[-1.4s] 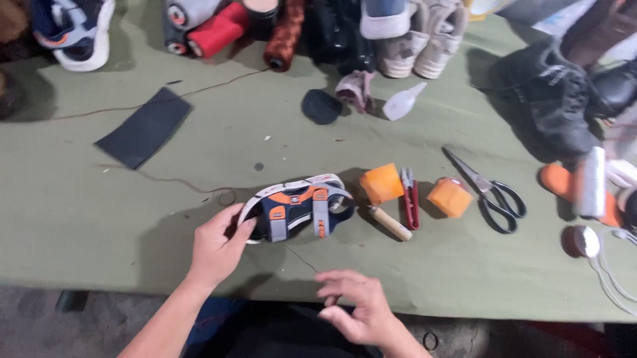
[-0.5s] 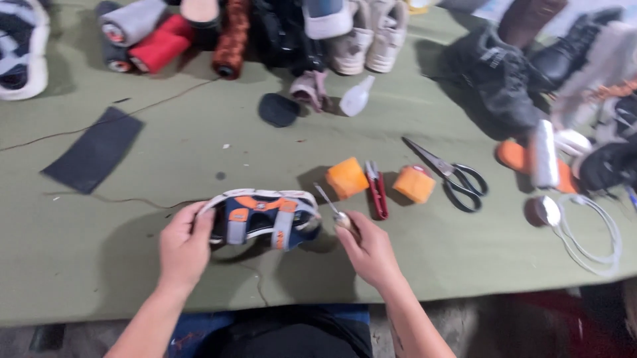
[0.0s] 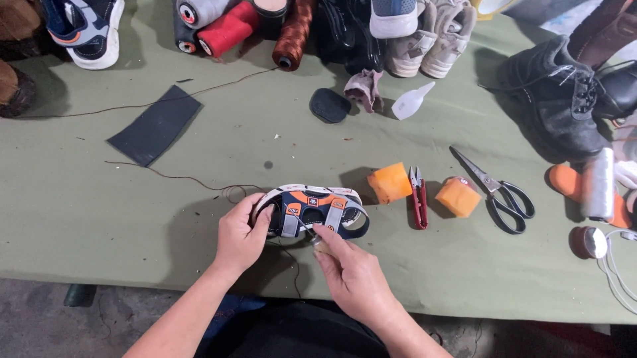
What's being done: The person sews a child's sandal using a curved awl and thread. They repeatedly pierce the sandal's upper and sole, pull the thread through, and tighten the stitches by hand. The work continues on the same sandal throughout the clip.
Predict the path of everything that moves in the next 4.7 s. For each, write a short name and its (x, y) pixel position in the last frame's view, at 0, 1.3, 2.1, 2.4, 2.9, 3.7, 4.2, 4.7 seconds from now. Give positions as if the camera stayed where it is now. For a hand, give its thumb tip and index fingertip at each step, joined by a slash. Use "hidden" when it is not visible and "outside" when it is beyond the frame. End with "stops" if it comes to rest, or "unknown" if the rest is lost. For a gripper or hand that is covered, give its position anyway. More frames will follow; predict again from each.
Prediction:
navy and orange child's sandal: (311, 211) (313, 211) (304, 197) (298, 196) (298, 206) (307, 216) stops
curved awl with wooden handle: (317, 240) (305, 231) (322, 225) (321, 224) (311, 229) (299, 237) (301, 233) (300, 228)
left hand: (268, 209)/(269, 198) (270, 209)/(273, 202) (264, 197)/(258, 193) (262, 201)/(257, 200) (257, 212)/(254, 213) (265, 214)/(248, 230) stops
right hand: (320, 254)/(316, 226) (309, 242)/(306, 220) (316, 235)/(311, 211) (314, 234)/(311, 210) (310, 239)/(306, 211) (305, 248)/(301, 225) (306, 245)/(301, 222) (306, 243)/(300, 221)

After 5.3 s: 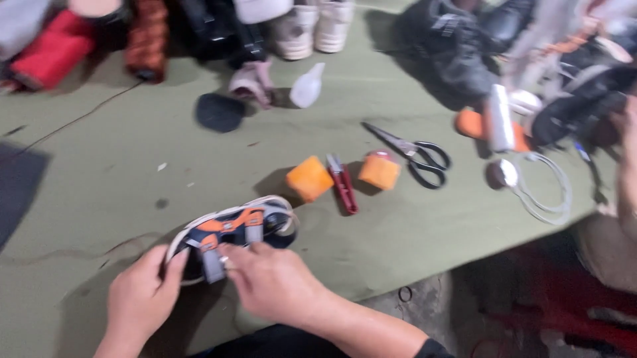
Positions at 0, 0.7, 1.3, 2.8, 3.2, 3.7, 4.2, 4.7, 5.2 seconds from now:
navy and orange child's sandal: (231, 234) (229, 227) (240, 232) (242, 238) (241, 238) (243, 239) (247, 238) (246, 236) (246, 233)
curved awl with wooden handle: (224, 260) (230, 253) (228, 260) (230, 265) (230, 265) (233, 267) (235, 266) (225, 254) (214, 250)
left hand: (181, 256)/(178, 257) (180, 242)/(176, 247) (183, 250)/(178, 262) (190, 260)/(181, 272) (193, 261)/(182, 274) (192, 261)/(181, 274) (197, 263)/(185, 272) (202, 265)/(187, 277) (205, 269)/(190, 277)
right hand: (232, 274)/(221, 246) (239, 264)/(228, 239) (239, 273)/(225, 249) (241, 276)/(228, 255) (242, 275)/(227, 253) (245, 276)/(229, 254) (246, 275)/(231, 254) (246, 267)/(228, 247) (240, 257)/(222, 246)

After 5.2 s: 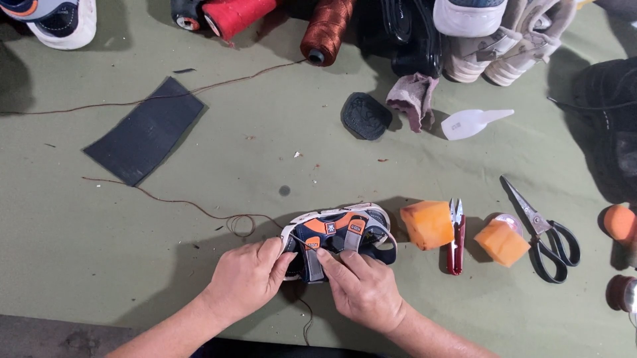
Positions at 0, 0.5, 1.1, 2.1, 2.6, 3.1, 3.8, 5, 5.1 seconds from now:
navy and orange child's sandal: (336, 238) (339, 235) (333, 262) (322, 268) (324, 265) (332, 264) (340, 267) (395, 273) (398, 272)
curved awl with wooden handle: (311, 249) (313, 257) (311, 290) (305, 292) (309, 285) (312, 287) (314, 286) (359, 280) (361, 280)
loose length of brown thread: (232, 219) (232, 219) (232, 219) (203, 200) (226, 186) stops
left hand: (288, 255)/(272, 257) (289, 252)/(272, 258) (278, 269)/(273, 271) (280, 216)/(282, 225) (251, 241)/(244, 241) (284, 256)/(274, 244) (286, 260)/(287, 247) unknown
right hand: (331, 266)/(321, 250) (319, 265)/(315, 243) (311, 305)/(307, 278) (303, 307)/(299, 280) (305, 300)/(304, 274) (304, 306)/(310, 272) (311, 304)/(310, 276) (354, 287)/(357, 271) (356, 287)/(359, 270)

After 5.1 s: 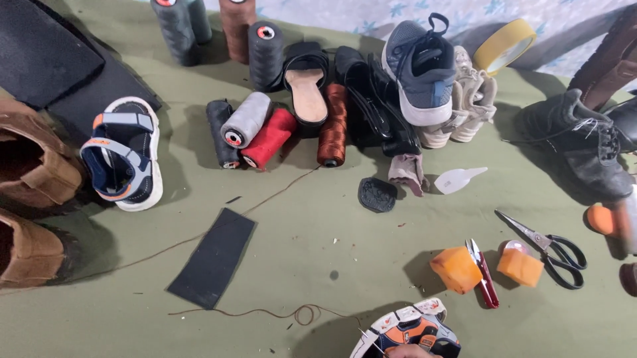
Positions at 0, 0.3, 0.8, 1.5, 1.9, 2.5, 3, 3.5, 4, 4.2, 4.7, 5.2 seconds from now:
navy and orange child's sandal: (408, 331) (385, 315) (331, 321) (346, 324) (345, 325) (345, 322) (348, 325) (343, 322) (345, 321) (345, 321) (343, 304) (344, 310)
curved awl with wooden handle: (378, 349) (373, 338) (318, 340) (326, 345) (329, 344) (326, 345) (329, 348) (324, 347) (326, 349) (326, 352) (327, 336) (334, 340)
right hand: outside/(374, 339) (374, 349)/(367, 330) (324, 354)/(311, 332) outside/(323, 333) outside/(327, 337) outside/(326, 340) outside/(326, 341) outside/(323, 341) outside/(324, 343) outside/(324, 347) (333, 351)/(325, 333) (335, 351)/(331, 335)

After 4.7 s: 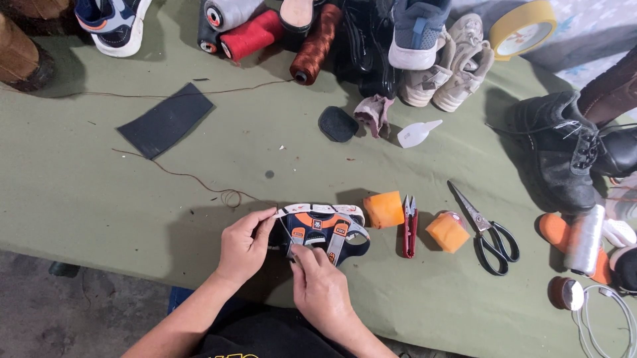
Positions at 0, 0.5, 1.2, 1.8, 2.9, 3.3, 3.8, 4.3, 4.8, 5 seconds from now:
navy and orange child's sandal: (318, 231) (317, 236) (320, 239) (310, 221) (321, 230) (319, 229) (322, 228) (321, 226) (319, 213) (319, 212)
curved awl with wooden handle: (295, 253) (300, 260) (304, 262) (296, 285) (404, 262) (386, 269) stops
loose length of brown thread: (225, 193) (225, 193) (225, 193) (222, 192) (244, 187) (244, 187) (245, 187) stops
left hand: (271, 221)/(275, 211) (273, 219)/(276, 212) (276, 221)/(279, 213) (266, 211)/(269, 204) (281, 257)/(272, 254) (277, 242)/(275, 240) (275, 238)/(276, 244) (275, 244)/(277, 242) (275, 245)/(273, 246) (275, 236)/(273, 238)
right hand: (295, 266)/(293, 249) (298, 268)/(299, 254) (305, 268)/(303, 255) (300, 284)/(299, 275) (397, 267)/(405, 255) (316, 284)/(315, 275) (289, 266)/(292, 242) (292, 258)/(294, 256) (293, 255)/(293, 242) (293, 256)/(293, 242)

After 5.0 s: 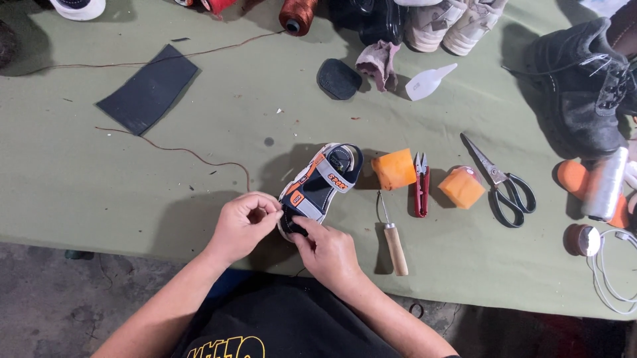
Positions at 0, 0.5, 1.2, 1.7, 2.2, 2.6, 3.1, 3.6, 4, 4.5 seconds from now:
loose length of brown thread: (242, 167) (241, 166) (241, 168) (241, 169) (245, 170) (245, 170) (244, 170) (239, 178) (238, 182) (257, 191)
left hand: (275, 217)/(273, 219) (274, 220)/(272, 223) (277, 218)/(273, 221) (278, 221)/(276, 221) (280, 221)/(279, 222) (285, 222)/(283, 221) (289, 221)/(288, 222) (280, 211)/(285, 202) (283, 214)/(292, 201) (246, 181)/(245, 176)
right hand: (296, 235)/(295, 222) (298, 233)/(297, 209) (295, 222)/(293, 217) (297, 224)/(296, 213) (299, 221)/(299, 218) (298, 219)/(292, 218) (291, 216)/(284, 215) (290, 217)/(289, 220) (290, 220)/(290, 222) (291, 238)/(290, 233)

